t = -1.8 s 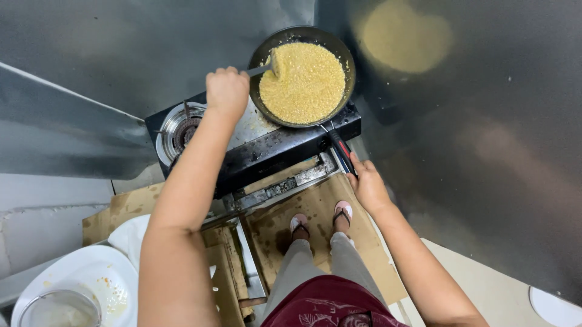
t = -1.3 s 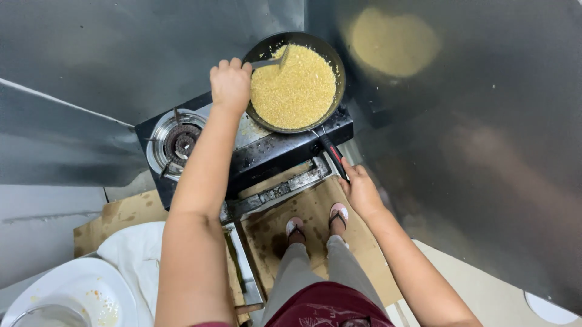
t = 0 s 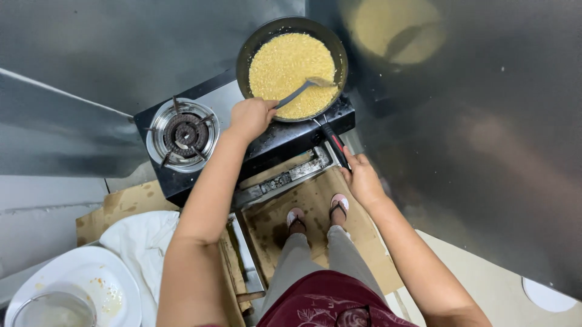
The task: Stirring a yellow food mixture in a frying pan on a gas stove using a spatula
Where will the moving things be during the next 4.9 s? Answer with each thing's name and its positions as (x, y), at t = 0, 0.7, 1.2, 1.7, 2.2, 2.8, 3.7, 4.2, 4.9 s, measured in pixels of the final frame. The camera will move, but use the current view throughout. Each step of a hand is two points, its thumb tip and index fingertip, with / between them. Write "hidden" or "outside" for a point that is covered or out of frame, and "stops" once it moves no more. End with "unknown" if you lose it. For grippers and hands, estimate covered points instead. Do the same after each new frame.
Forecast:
gray slotted spatula: (295, 94) (270, 116) (250, 126) (267, 81) (280, 127) (280, 66) (286, 126) (314, 117) (310, 83)
left hand: (273, 111)/(277, 106) (261, 136)/(260, 134) (234, 140)/(238, 142) (258, 105)/(259, 101) (267, 150)/(268, 145) (275, 89)/(275, 87) (296, 160)/(290, 138) (181, 237)/(158, 222) (182, 236)/(152, 224)
right hand: (342, 169)/(345, 148) (344, 169)/(346, 147) (345, 168)/(347, 147) (343, 169)/(346, 148) (343, 170)/(346, 149) (342, 172)/(345, 150) (299, 141)/(300, 139) (328, 137)/(327, 125) (320, 98)/(322, 97)

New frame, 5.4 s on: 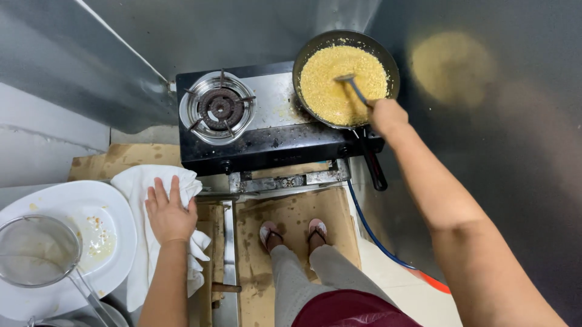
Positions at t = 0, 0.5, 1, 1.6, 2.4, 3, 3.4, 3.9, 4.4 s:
gray slotted spatula: (358, 93) (344, 92) (341, 96) (359, 107) (356, 89) (345, 118) (336, 89) (322, 99) (367, 68)
right hand: (366, 109)/(364, 107) (352, 109)/(351, 108) (352, 114)/(353, 112) (372, 121)/(375, 121) (369, 102)/(367, 100) (367, 128)/(365, 126) (345, 103)/(344, 101) (335, 115)/(333, 114) (378, 84)/(377, 81)

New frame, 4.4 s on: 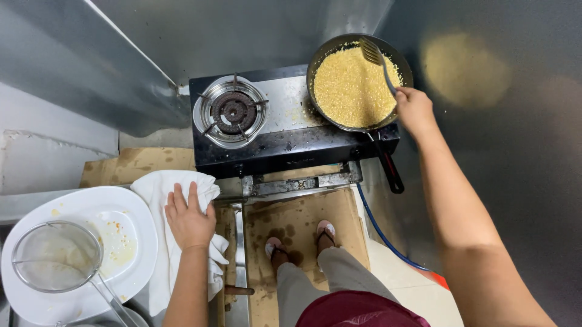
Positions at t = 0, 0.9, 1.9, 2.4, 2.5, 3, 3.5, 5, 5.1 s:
gray slotted spatula: (386, 74) (368, 66) (393, 132) (376, 113) (387, 109) (391, 100) (392, 99) (372, 94) (358, 104)
right hand: (397, 90)/(395, 87) (377, 82)/(374, 79) (419, 146)/(416, 140) (392, 127)/(388, 122) (402, 123)/(399, 117) (401, 113)/(405, 112) (401, 112)/(406, 113) (378, 112)/(379, 109) (368, 120)/(368, 116)

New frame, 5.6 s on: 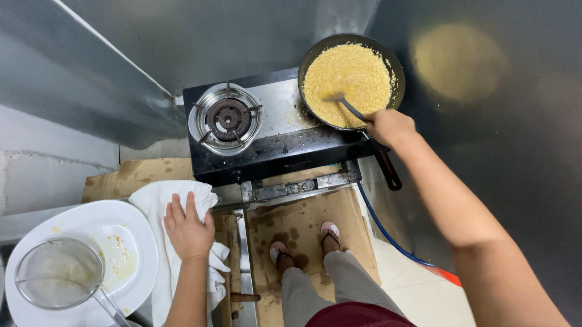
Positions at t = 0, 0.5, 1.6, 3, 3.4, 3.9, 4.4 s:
gray slotted spatula: (352, 109) (360, 114) (345, 108) (310, 93) (317, 60) (310, 71) (357, 61)
left hand: (208, 212)/(190, 193) (208, 213)/(191, 193) (337, 128)/(332, 124) (291, 102)/(290, 107) (298, 67)/(295, 70) (300, 83)/(295, 84) (332, 65)/(337, 67)
right hand: (365, 124)/(366, 123) (376, 130)/(374, 126) (386, 177)/(395, 159) stops

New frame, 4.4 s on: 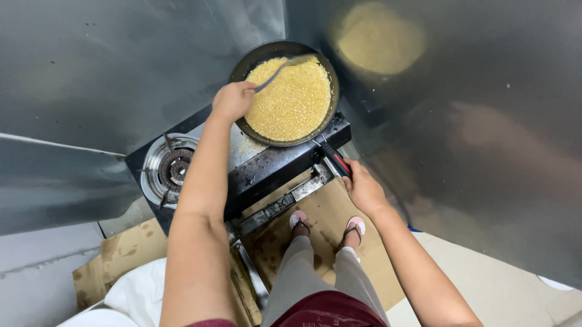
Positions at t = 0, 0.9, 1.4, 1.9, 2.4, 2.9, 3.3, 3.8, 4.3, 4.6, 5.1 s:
gray slotted spatula: (274, 76) (264, 152) (263, 96) (266, 117) (235, 148) (265, 112) (281, 99) (256, 139) (278, 148) (283, 112) (276, 117)
left hand: (250, 91)/(257, 89) (241, 185)/(247, 175) (253, 122)/(256, 113) (253, 146)/(257, 136) (215, 167)/(223, 166) (246, 141)/(252, 127) (270, 126)/(274, 116) (234, 163)/(244, 156) (264, 174)/(270, 163) (272, 138)/(274, 129) (265, 147)/(269, 136)

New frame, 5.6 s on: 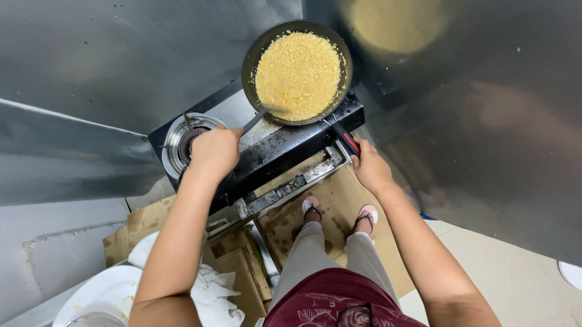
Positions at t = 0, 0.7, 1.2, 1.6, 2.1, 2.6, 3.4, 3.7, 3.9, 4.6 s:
gray slotted spatula: (255, 121) (260, 106) (265, 90) (276, 77) (242, 102) (254, 85) (297, 90) (265, 113) (257, 130) (242, 97)
left hand: (233, 143)/(243, 139) (242, 129)/(248, 125) (248, 116)/(254, 108) (270, 105)/(273, 95) (239, 129)/(240, 123) (257, 111)/(253, 104) (275, 104)/(280, 100) (243, 129)/(244, 130) (240, 145)/(239, 147) (222, 111)/(223, 114)

